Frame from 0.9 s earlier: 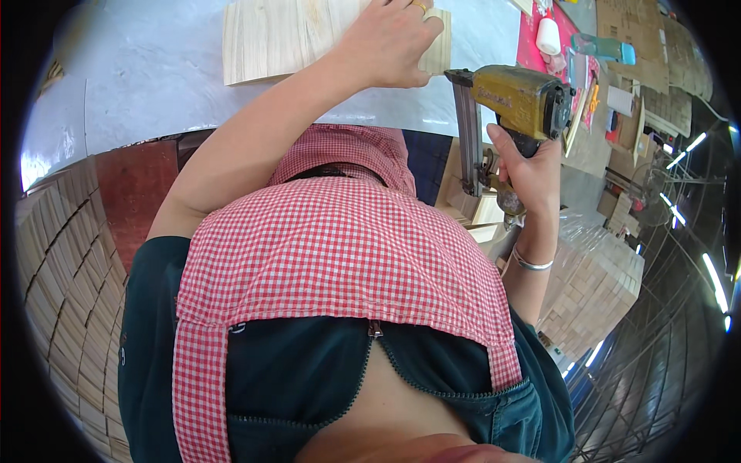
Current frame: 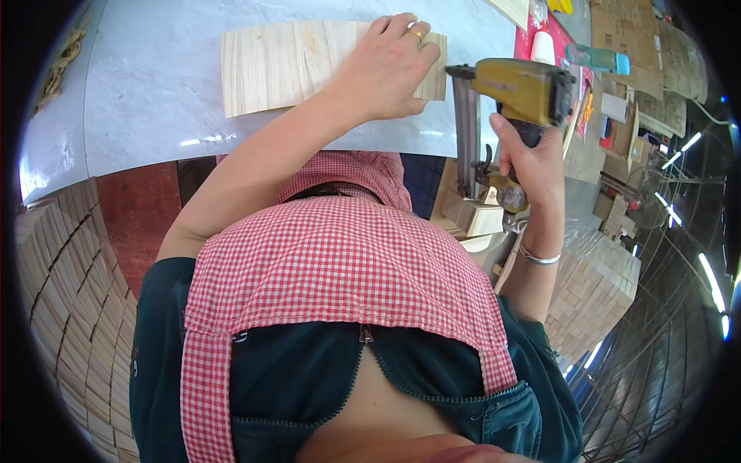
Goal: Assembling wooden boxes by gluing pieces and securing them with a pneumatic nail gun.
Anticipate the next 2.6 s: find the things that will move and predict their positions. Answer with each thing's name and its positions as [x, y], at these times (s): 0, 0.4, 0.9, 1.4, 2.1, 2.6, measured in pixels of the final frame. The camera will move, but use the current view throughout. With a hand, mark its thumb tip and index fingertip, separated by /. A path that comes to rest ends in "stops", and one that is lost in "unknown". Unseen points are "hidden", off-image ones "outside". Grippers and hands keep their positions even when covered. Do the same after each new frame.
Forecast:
yellow pneumatic nail gun: [516, 93] [514, 57] [529, 68] [499, 107] [497, 103] [417, 106]
light wooden box: [333, 63] [333, 62] [339, 62] [375, 48] [374, 51] [358, 45]
left hand: [412, 83]/[418, 53] [415, 86]/[421, 50] [321, 90]/[324, 41] [328, 83]/[320, 51] [328, 98]/[321, 49] [316, 100]/[314, 50]
right hand: [498, 116]/[502, 132] [496, 83]/[502, 98] [504, 96]/[508, 111] [479, 139]/[486, 148] [467, 140]/[474, 142] [401, 156]/[411, 132]

